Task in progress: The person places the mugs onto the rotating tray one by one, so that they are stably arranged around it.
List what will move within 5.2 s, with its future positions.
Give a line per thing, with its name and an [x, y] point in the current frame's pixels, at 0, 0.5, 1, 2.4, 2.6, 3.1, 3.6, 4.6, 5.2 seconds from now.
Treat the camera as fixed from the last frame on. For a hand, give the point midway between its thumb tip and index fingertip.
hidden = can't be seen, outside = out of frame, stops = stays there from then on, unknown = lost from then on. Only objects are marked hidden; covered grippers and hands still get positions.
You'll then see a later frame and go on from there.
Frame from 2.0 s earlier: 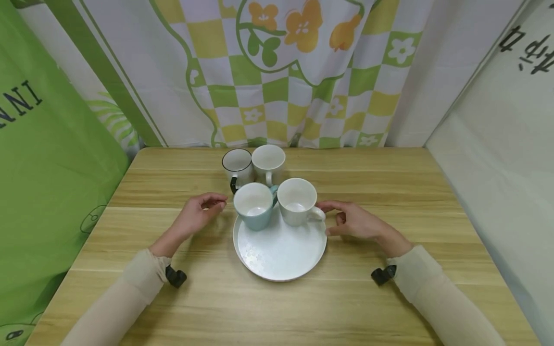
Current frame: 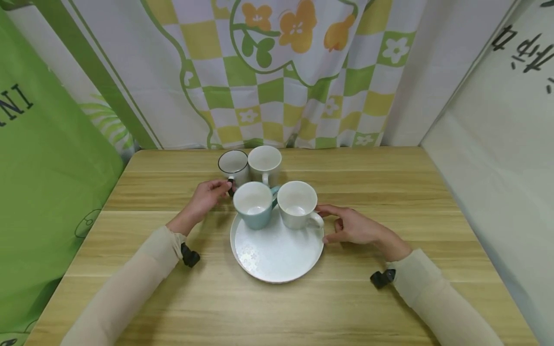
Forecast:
white mug with black rim and handle: [235, 169] [235, 169] [235, 168] [226, 170] [224, 171] [221, 170] [215, 167] [220, 168] [245, 190]
left hand: [237, 185] [238, 185] [239, 185] [229, 187] [227, 187] [221, 188] [214, 186] [214, 195] [235, 222]

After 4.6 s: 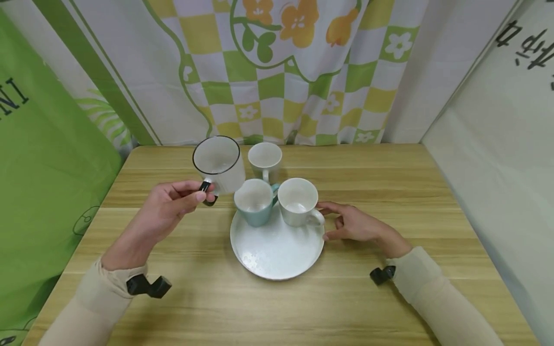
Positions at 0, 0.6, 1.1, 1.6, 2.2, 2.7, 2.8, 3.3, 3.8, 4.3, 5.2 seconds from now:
white mug with black rim and handle: [220, 165] [246, 188] [266, 209] [281, 224] [292, 237] [294, 240] [295, 240] [298, 241] [300, 241] stops
left hand: [214, 193] [236, 220] [254, 241] [266, 257] [276, 266] [280, 266] [281, 266] [284, 266] [286, 266] stops

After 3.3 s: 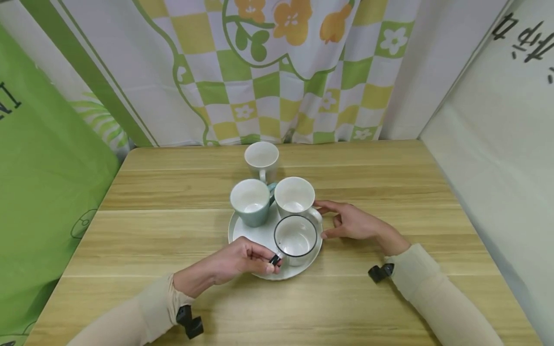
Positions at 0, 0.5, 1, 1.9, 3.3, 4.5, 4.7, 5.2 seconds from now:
white mug with black rim and handle: [295, 240] [298, 240] [300, 239] [301, 239] [302, 236] [303, 233] stops
left hand: [281, 266] [283, 265] [285, 264] [285, 263] [241, 205] [233, 179] [237, 180] [246, 180]

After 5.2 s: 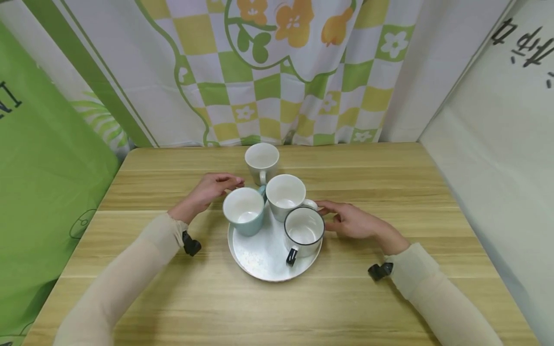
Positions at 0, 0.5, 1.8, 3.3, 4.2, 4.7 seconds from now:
left hand: [246, 181] [256, 180] stops

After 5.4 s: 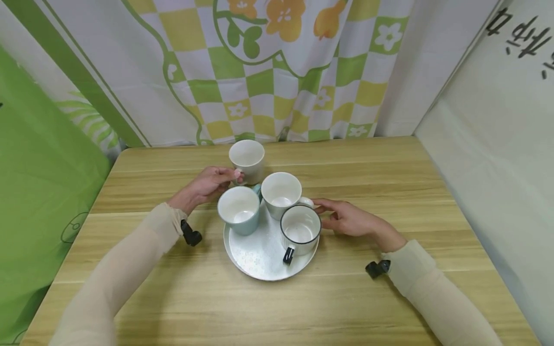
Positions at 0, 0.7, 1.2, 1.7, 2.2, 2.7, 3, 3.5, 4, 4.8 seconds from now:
plain white mug: [248, 161] [233, 155] [223, 152] [217, 153] [214, 161] [222, 179] [231, 193] [243, 215] [251, 231] [254, 241]
left hand: [245, 176] [230, 172] [219, 169] [209, 173] [203, 186] [206, 207] [215, 222] [224, 243] [231, 258] [235, 267]

